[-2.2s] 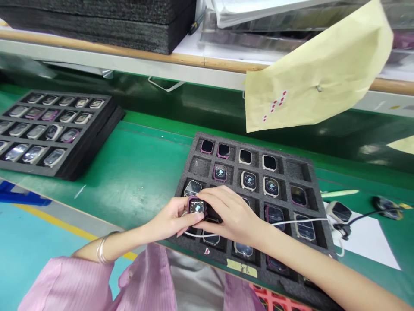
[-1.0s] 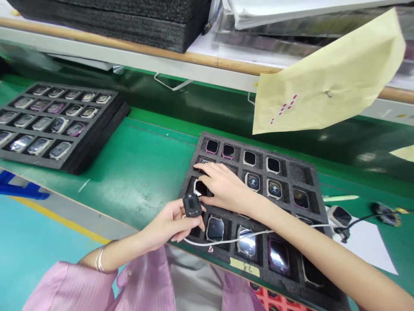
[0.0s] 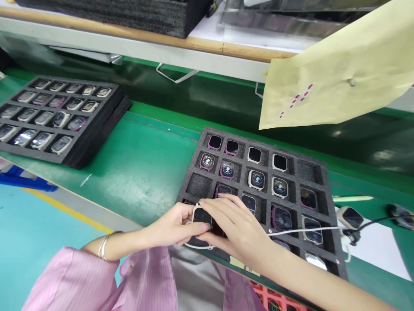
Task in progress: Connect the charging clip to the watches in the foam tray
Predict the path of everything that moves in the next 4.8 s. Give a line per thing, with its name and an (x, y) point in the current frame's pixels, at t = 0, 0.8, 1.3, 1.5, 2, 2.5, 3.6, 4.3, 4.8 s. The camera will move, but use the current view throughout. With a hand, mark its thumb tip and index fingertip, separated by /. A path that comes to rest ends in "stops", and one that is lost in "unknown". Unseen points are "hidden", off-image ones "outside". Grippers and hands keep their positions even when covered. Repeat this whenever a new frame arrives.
black charging clip with white cable: hidden hidden hidden hidden hidden (215, 214) (220, 206) hidden hidden
silver smartwatch: (202, 218) (217, 229) (227, 246) (226, 228) (219, 216) (227, 205) (204, 180) stops
purple smartwatch: (223, 191) (223, 191) (223, 191) (223, 191) (223, 191) (223, 191) (239, 188) (220, 212) (219, 217)
left hand: (210, 224)/(198, 234) (226, 237)/(226, 250) (229, 253)/(230, 265) (234, 235)/(229, 249) (228, 220)/(217, 226) (235, 242)/(225, 223) (233, 233)/(225, 219) (230, 218)/(219, 224) (227, 223)/(224, 229)
right hand: (201, 231)/(201, 204) (251, 248)/(226, 207) (245, 268)/(228, 226) (235, 250)/(218, 213) (218, 226)/(214, 200) (223, 209)/(220, 189) (235, 199)/(233, 184) (219, 222)/(215, 203) unknown

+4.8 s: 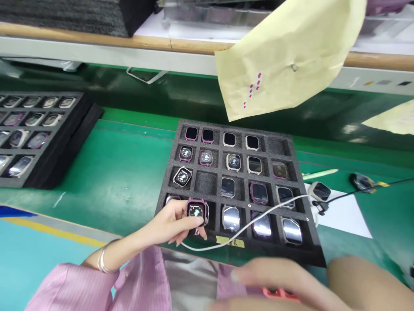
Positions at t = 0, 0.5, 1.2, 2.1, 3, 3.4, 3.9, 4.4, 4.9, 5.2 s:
black charging clip with white cable: hidden hidden (197, 210) (214, 204) hidden hidden hidden hidden (216, 214) (218, 215)
purple smartwatch: (197, 213) (195, 211) (207, 182) stops
silver smartwatch: (228, 187) (228, 187) hidden (239, 186) (216, 212) (216, 214) (215, 215) (216, 217) (236, 188) (235, 190)
left hand: (203, 217)/(204, 224) (202, 217)/(197, 224) (208, 226)/(205, 217) (229, 231)/(224, 210) (224, 217)/(212, 225) (225, 219)/(214, 225) (225, 220)/(213, 227) (224, 222)/(214, 227) (230, 234)/(225, 225) (230, 235)/(228, 229)

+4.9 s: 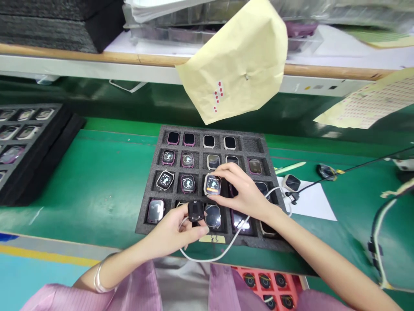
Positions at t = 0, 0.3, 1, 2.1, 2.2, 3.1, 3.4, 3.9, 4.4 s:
black charging clip with white cable: (196, 211) (198, 212) (224, 205) hidden hidden hidden hidden (218, 204) (223, 209)
purple smartwatch: (238, 188) (240, 188) (246, 198) (223, 205) (224, 205) (219, 207) (220, 209) (235, 199) (242, 190)
left hand: (207, 228)/(205, 221) (208, 229)/(207, 224) (236, 234)/(233, 219) (234, 212)/(228, 211) (232, 214)/(227, 215) (230, 212)/(220, 217) (234, 214)/(224, 220) (233, 213)/(222, 221) (235, 220)/(228, 220)
right hand: (210, 195)/(209, 179) (237, 190)/(232, 181) (244, 204)/(243, 190) (227, 211)/(221, 195) (228, 211)/(221, 196) (218, 215)/(218, 197) (218, 221)/(219, 198) (233, 208)/(234, 189) (269, 197)/(258, 186)

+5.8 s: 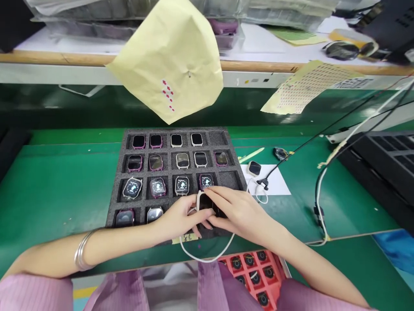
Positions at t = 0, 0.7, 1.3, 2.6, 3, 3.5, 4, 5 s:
silver smartwatch: (205, 202) (201, 206) (203, 210) (203, 213) (231, 182) (226, 177) stops
silver smartwatch: (237, 211) (237, 211) (237, 211) (237, 211) (237, 211) (237, 207) (234, 207) (207, 205)
left hand: (216, 211)/(214, 208) (215, 209)/(207, 217) (215, 212)/(206, 218) (215, 216)/(208, 220) (210, 262)/(218, 221) (195, 235)/(212, 214) (218, 237)/(212, 213) (220, 211)/(210, 214)
right hand: (209, 209)/(204, 193) (205, 211)/(201, 193) (202, 223)/(202, 197) (203, 223)/(202, 201) (234, 188)/(231, 172) (240, 221)/(233, 197) (238, 215)/(235, 200) (204, 215)/(205, 196)

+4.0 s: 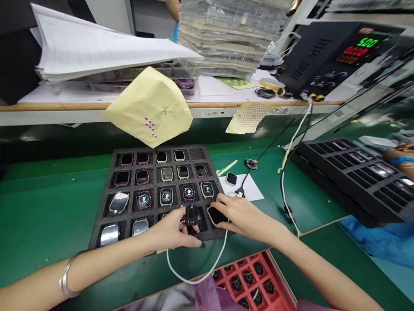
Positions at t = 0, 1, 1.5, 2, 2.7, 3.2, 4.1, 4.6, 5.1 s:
black charging clip with white cable: (192, 215) hidden hidden hidden hidden (183, 218) (168, 214) hidden hidden
silver smartwatch: (216, 215) (189, 214) (190, 218) (191, 219) (192, 221) (217, 213) (208, 207) stops
purple smartwatch: (197, 219) (197, 219) (197, 219) (197, 219) (197, 219) (197, 219) (187, 216) (167, 217) (166, 220)
left hand: (202, 244)/(196, 223) (200, 218)/(194, 224) (200, 221)/(193, 227) (201, 223)/(194, 229) (201, 227)/(198, 230) (196, 227)/(190, 211) (171, 248)/(176, 216) (176, 226)/(174, 221) (175, 227)/(174, 228)
right hand: (220, 222)/(215, 208) (188, 225)/(188, 207) (189, 234)/(188, 209) (190, 235)/(189, 210) (192, 235)/(189, 214) (220, 219)/(213, 204) (185, 224)/(180, 208) (170, 224)/(164, 210) (171, 226)/(163, 210)

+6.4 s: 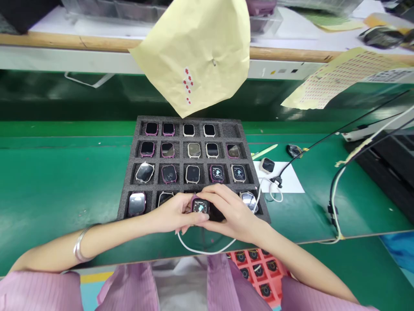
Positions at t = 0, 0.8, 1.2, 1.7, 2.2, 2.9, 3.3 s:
purple smartwatch: (201, 208) (222, 202) hidden hidden hidden (222, 193) (222, 193)
silver smartwatch: (192, 201) (192, 201) (201, 202) (181, 199) (182, 201) stops
left hand: (210, 217)/(201, 215) (183, 218)/(182, 203) (182, 217)/(181, 195) (190, 215)/(188, 202) (192, 211)/(188, 205) (189, 207)/(188, 210) (190, 207)/(188, 209)
right hand: (198, 219)/(196, 198) (210, 207)/(207, 196) (199, 207)/(201, 200) (180, 205)/(176, 190) (182, 208)/(178, 193) (180, 210)/(176, 193) (181, 214)/(177, 193)

